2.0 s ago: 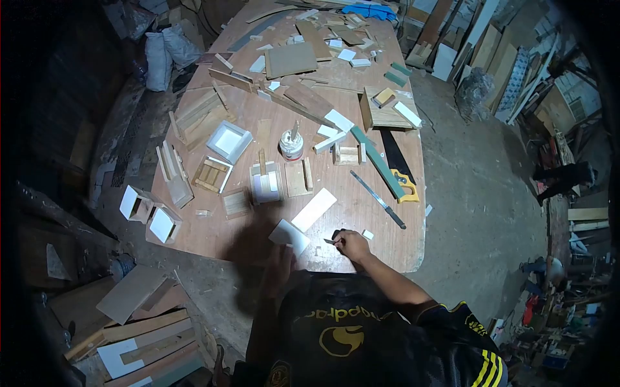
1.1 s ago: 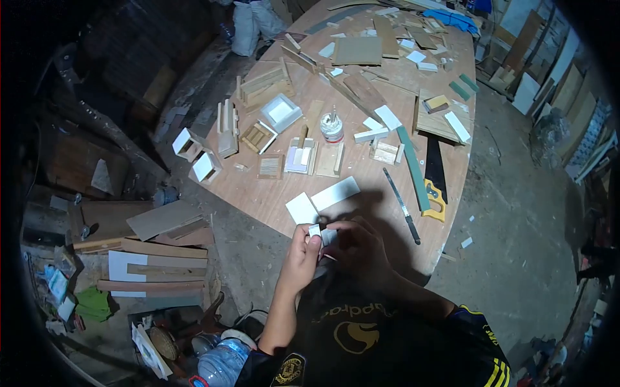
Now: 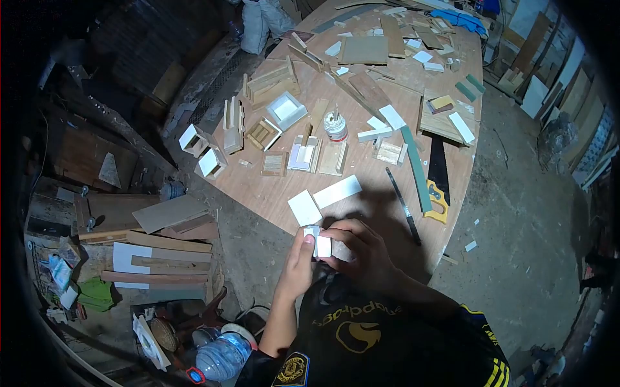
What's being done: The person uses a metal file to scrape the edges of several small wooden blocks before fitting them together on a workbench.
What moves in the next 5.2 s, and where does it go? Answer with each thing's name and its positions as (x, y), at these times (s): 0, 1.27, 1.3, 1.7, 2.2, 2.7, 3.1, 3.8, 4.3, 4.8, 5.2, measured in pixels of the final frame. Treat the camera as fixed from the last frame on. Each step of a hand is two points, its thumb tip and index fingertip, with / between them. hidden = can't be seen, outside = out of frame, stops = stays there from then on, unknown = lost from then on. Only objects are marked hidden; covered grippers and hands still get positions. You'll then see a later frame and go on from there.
small white wooden block: (311, 233) (312, 233) (311, 233) (311, 231) (315, 239) (323, 244) (328, 251) (329, 251) (319, 261) (305, 281) (323, 265)
small white wooden block: (324, 247) (322, 242) (321, 242) (334, 229) (356, 220) hidden hidden hidden hidden hidden hidden
left hand: (310, 236)/(320, 233) (311, 239)/(319, 227) (312, 239)/(320, 228) (311, 234)/(316, 226) (312, 234)/(315, 231) (321, 239)/(323, 237) (327, 247)/(327, 244) (332, 249)/(335, 248) (325, 259)/(327, 265) (311, 277)/(315, 279) (321, 266)/(329, 263)
right hand: (329, 256)/(329, 234) (327, 255)/(325, 229) (327, 254)/(326, 229) (343, 242)/(338, 224) (358, 227)/(355, 214) (383, 239)/(383, 233) (378, 237)/(376, 232) (385, 242)/(384, 235) (375, 247)/(384, 235) (347, 289)/(349, 278) (369, 270)/(369, 259)

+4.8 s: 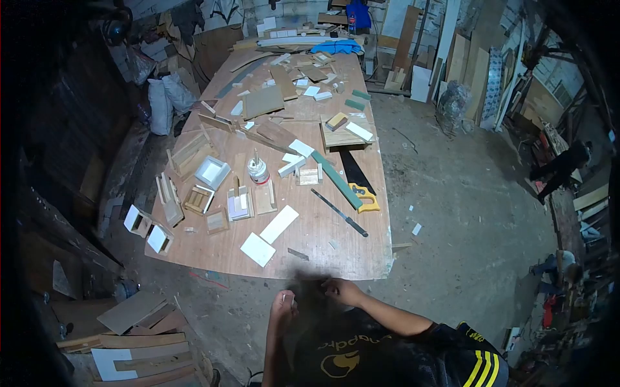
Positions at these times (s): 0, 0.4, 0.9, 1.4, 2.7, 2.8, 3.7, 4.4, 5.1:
small white wooden block: (287, 298) (295, 278) (296, 269) (290, 231) (275, 258) (277, 257) (273, 268) (251, 256) (261, 281)
white rectangular wooden slat: (359, 132) (359, 132) (356, 129) (331, 163) (291, 250) (292, 249) (292, 260) (290, 240) (326, 252)
left hand: (290, 291)/(294, 294) (294, 278)/(299, 275) (295, 267)/(293, 266) (284, 229)/(288, 227) (272, 253)/(268, 256) (272, 254)/(270, 256) (269, 265)/(271, 264) (242, 256)/(251, 248) (252, 275)/(262, 268)
right hand: (326, 293)/(323, 284) (335, 269)/(331, 261) (359, 138)/(363, 128) (332, 171)/(327, 154) (297, 258)/(275, 235) (298, 258)/(275, 235) (291, 272)/(277, 245) (307, 240)/(276, 233) (322, 248)/(325, 242)

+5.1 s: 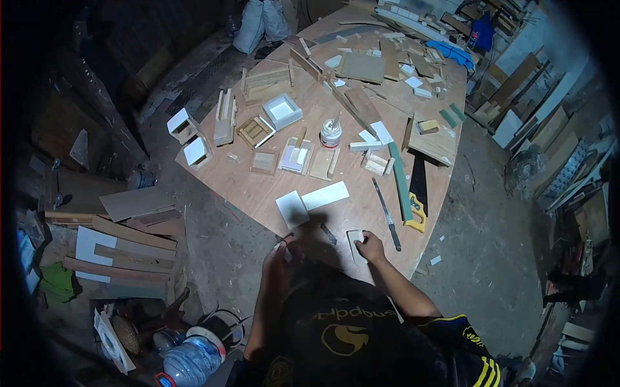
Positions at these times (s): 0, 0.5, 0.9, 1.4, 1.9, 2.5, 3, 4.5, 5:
small white wooden block: (287, 252) (288, 250) (282, 243) hidden hidden (310, 242) (307, 243) hidden hidden
white rectangular wooden slat: (356, 246) (342, 230) (342, 229) stops
yellow sanding block: (428, 126) (428, 126) (428, 126) (428, 126) (428, 126) (428, 126) (421, 127) (322, 226) (315, 247)
left hand: (281, 242)/(294, 239) (280, 241)/(298, 236) (288, 245)/(291, 242) (301, 268)/(301, 265) (300, 261)/(301, 255) (304, 236)/(311, 233) (302, 238)/(309, 237) (302, 258)/(298, 242) (295, 257)/(294, 244)
right hand: (356, 241)/(361, 236) (347, 222)/(348, 214) (372, 225)/(371, 220) (341, 236)/(337, 232) (345, 242)/(342, 228) (412, 149)/(408, 144) (422, 128)/(421, 121) (314, 241)/(317, 207) (311, 262)/(319, 215)

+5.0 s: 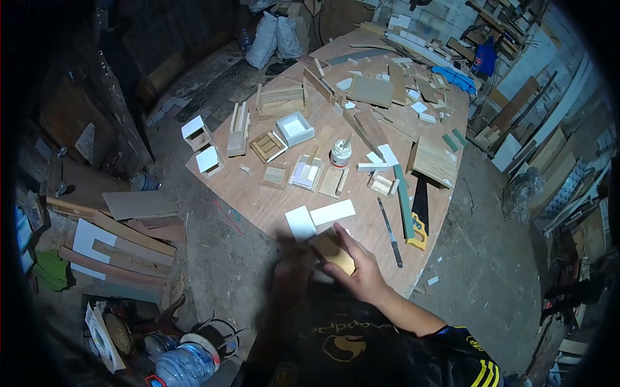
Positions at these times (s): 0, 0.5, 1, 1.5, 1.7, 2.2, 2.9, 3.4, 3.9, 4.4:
yellow sanding block: (333, 253) (329, 243) (350, 239) (385, 229) (350, 261) (362, 254) (362, 257) (347, 255) (340, 246) (334, 248)
left hand: (313, 262)/(313, 250) (319, 270)/(324, 269) (342, 280)/(343, 271) (318, 254)/(330, 258) (341, 268)/(347, 272) (335, 257)/(342, 268) (333, 258)/(333, 253) (328, 266)/(335, 257) (330, 271)/(331, 258) (324, 256)/(334, 251)
right hand: (328, 267)/(339, 224) (334, 270)/(342, 229) (346, 261)/(360, 218) (380, 243)/(392, 204) (353, 278)/(360, 235) (363, 271)/(363, 238) (357, 272)/(367, 231) (358, 275)/(364, 230) (346, 276)/(352, 227) (342, 275)/(345, 227)

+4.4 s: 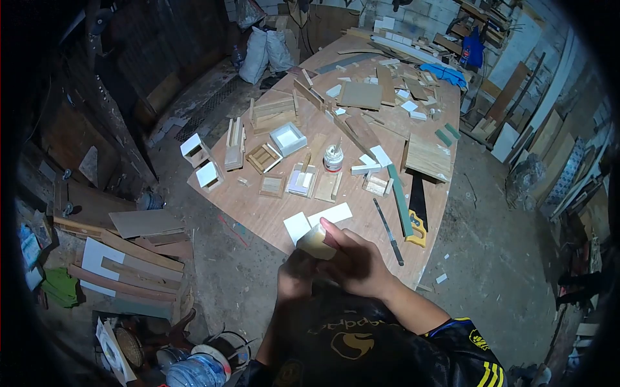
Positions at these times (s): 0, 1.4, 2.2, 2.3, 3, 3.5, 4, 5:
small white wooden block: hidden (302, 246) (315, 267) (314, 269) (313, 275) (315, 276) (316, 276) (317, 270)
yellow sanding block: (318, 243) (383, 226) (379, 230) stops
left hand: (309, 252)/(320, 248) (303, 247)/(305, 235) (318, 264)/(317, 269) (315, 266)/(315, 271) (314, 271)/(315, 276) (315, 272)/(316, 276) (316, 272)/(316, 277) (318, 269)/(317, 272)
right hand: (327, 268)/(324, 222) (377, 235)/(391, 205) (373, 248)/(380, 236) (369, 261)/(375, 251) (356, 257)/(354, 254) stops

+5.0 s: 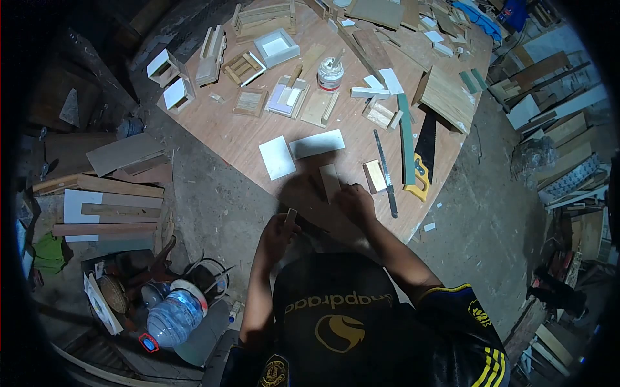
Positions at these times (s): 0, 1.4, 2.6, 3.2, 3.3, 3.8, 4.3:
small white wooden block: (291, 219) (322, 198) (320, 218) (334, 220) (337, 221) (341, 224) (349, 212)
small white wooden block: hidden (339, 224) (328, 243) (343, 251) (345, 253) (349, 256) (356, 246)
left hand: (292, 219)/(292, 219) (319, 211)/(326, 201) (313, 232)/(317, 220) (324, 234)/(328, 219) (327, 237)/(328, 220) (335, 241)/(329, 221) (348, 239)/(346, 215)
right hand: (340, 200)/(340, 198) (342, 241)/(348, 205) (319, 253)/(339, 221) (322, 259)/(354, 224) (323, 260)/(355, 225) (327, 260)/(358, 230) (336, 242)/(361, 221)

